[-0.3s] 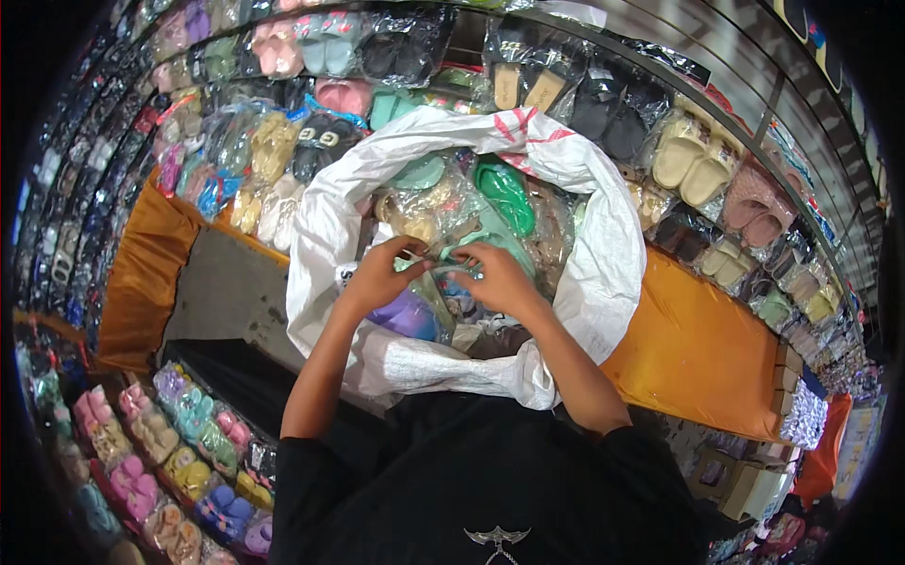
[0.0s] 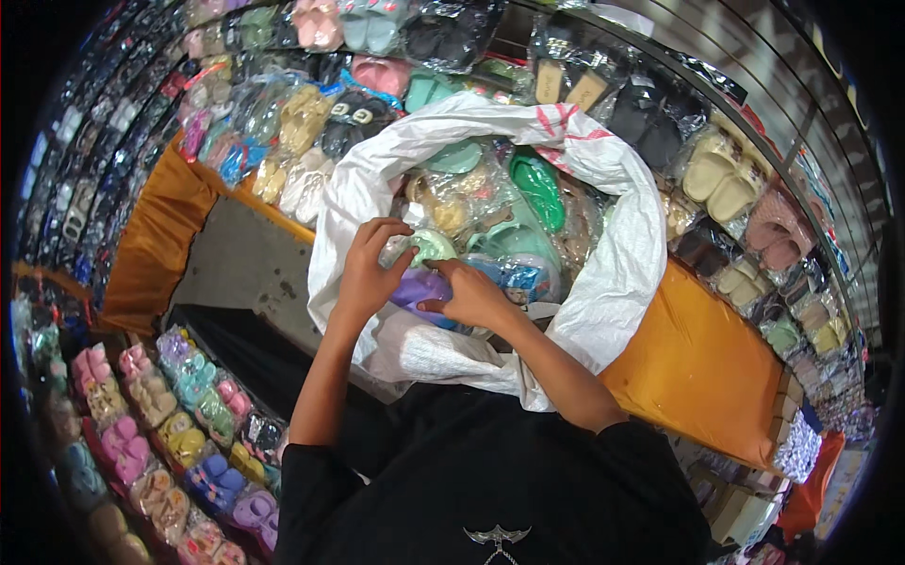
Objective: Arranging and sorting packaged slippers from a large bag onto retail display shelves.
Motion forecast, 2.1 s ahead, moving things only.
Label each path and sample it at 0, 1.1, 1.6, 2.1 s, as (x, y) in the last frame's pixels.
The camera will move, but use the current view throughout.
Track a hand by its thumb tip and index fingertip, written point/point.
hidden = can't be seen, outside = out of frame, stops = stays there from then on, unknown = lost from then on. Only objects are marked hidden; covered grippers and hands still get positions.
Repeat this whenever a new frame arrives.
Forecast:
bagged purple, blue and pink slippers: (421, 292) (502, 230) (517, 214) (687, 255)
bagged light green clogs: (420, 250) (437, 282) stops
left hand: (414, 256)/(410, 233) (471, 260)/(444, 233) (485, 241)/(460, 224) (629, 265)/(617, 224)
right hand: (428, 301)/(437, 267) (549, 221)/(568, 212) (545, 238)/(573, 215) (716, 292)/(723, 262)

